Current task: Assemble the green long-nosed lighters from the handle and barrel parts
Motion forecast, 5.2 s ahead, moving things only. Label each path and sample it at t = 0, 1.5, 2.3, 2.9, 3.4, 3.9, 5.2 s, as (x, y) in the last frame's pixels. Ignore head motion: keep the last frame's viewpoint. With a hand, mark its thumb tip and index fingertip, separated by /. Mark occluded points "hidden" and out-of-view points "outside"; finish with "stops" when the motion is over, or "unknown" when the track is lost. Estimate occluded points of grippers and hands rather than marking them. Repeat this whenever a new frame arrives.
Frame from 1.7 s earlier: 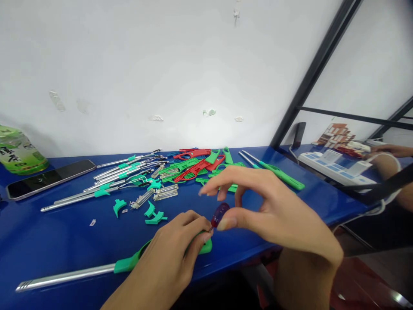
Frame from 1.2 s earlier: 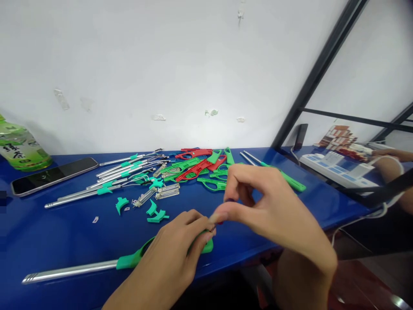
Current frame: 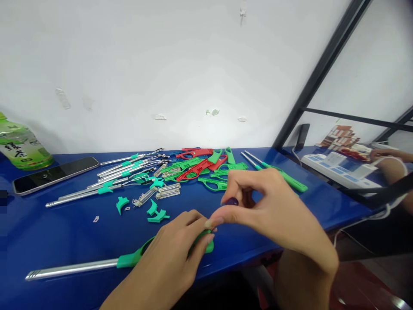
assembled green long-nosed lighter: (128, 260) (179, 193) (268, 175) (263, 179) (258, 184) stops
small purple-handled screwdriver: (228, 204) (206, 203) stops
left hand: (208, 233)/(217, 233) (231, 277)/(245, 248) (159, 249)/(192, 240) (153, 223)/(182, 202) (121, 195)/(132, 192) (104, 192)/(114, 191) (83, 181)/(92, 189)
right hand: (199, 210)/(238, 214) (192, 207)/(172, 192) (264, 172)/(271, 184) (262, 177)/(266, 175) (254, 164)/(257, 160) (237, 193)/(230, 184) (237, 197)/(235, 188)

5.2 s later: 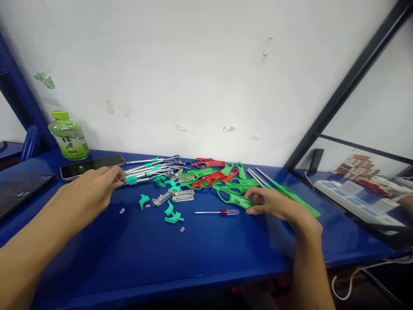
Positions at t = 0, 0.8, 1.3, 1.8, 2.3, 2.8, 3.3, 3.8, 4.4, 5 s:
green handle half shell: (234, 197) (203, 256) (190, 216) (194, 212) (197, 244) stops
metal barrel with teal collar and wires: (131, 180) (137, 187) (142, 193) (147, 198) (141, 241) (144, 244) (148, 242) (147, 242) (150, 240) (157, 235)
right hand: (248, 212)/(246, 202) (215, 251)/(218, 250) (203, 214)/(203, 215) (207, 207)/(207, 213) (208, 235)/(211, 236) (208, 240)/(212, 240) (209, 239)/(212, 240) (210, 238)/(214, 239) (209, 239)/(213, 239) (212, 237)/(213, 239)

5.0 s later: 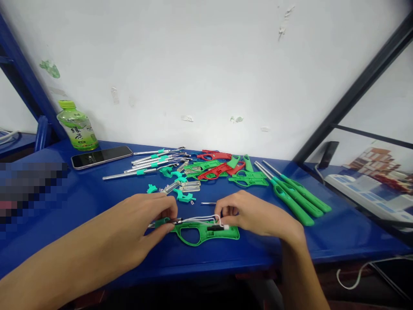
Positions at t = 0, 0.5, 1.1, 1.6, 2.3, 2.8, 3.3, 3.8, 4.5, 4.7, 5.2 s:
metal barrel with teal collar and wires: (165, 222) (162, 227) (169, 223) (172, 221) (164, 221) (163, 222) (155, 224) stops
teal plastic trigger: (179, 194) (179, 194) (179, 194) (179, 194) (179, 194) (179, 194) (179, 194) (179, 194) (176, 194) (179, 193) (198, 257)
left hand: (173, 222)/(171, 228) (163, 224)/(166, 231) (160, 220)/(164, 227) (163, 217)/(162, 227) (160, 221)/(165, 223) (161, 221)/(164, 226) (169, 204)/(170, 207) (167, 189)/(178, 184) (167, 188)/(166, 195) (171, 188)/(169, 193) (175, 248)/(194, 253)
right hand: (218, 226)/(219, 228) (215, 228)/(219, 228) (214, 227)/(219, 228) (214, 227)/(219, 227) (214, 227)/(219, 227) (214, 226)/(219, 227) (214, 229)/(216, 224) (206, 230)/(209, 226) (206, 223)/(207, 225) (206, 223)/(208, 224) (210, 226)/(210, 229)

